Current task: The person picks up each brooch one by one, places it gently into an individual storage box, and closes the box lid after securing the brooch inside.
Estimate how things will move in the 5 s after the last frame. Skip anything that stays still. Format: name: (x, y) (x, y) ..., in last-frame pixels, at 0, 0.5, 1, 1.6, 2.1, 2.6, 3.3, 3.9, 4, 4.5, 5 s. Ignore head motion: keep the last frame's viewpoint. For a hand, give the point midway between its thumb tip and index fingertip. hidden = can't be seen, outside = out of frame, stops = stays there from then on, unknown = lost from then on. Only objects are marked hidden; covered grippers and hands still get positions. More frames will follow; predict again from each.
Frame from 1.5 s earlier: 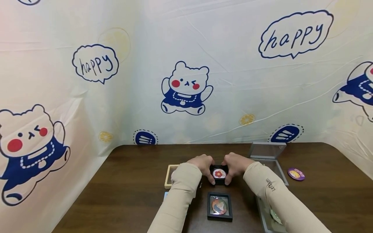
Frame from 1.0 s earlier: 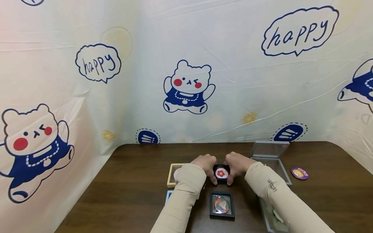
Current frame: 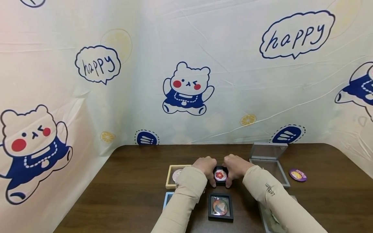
left hand: (209, 180) (209, 181) (209, 181) (210, 182) (209, 182) (209, 181) (209, 181) (218, 173) (221, 173) (229, 173) (238, 175)
right hand: (220, 181) (220, 181) (220, 180) (219, 180) (219, 180) (219, 181) (219, 181) (223, 174) (226, 173) (239, 170) (247, 171)

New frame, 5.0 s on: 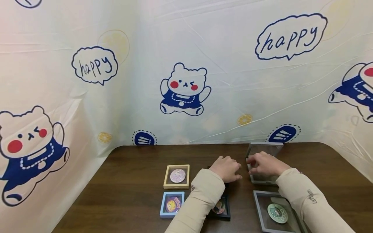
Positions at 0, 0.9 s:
left hand: (235, 174) (246, 177)
right hand: (244, 170) (260, 170)

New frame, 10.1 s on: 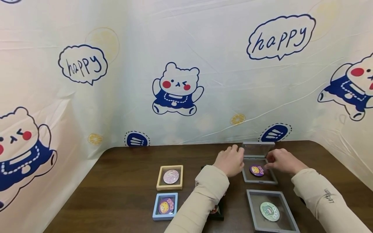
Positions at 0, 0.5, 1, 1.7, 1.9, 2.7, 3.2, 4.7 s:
gray hinged display box: (258, 164) (258, 164) (258, 164) (258, 169) (259, 170) stops
left hand: (236, 159) (237, 149) (238, 149) (240, 172) (240, 173) (242, 171) (242, 174) (244, 178)
right hand: (261, 166) (270, 154) (264, 150) (263, 168) (260, 168) (260, 170) (260, 172) unknown

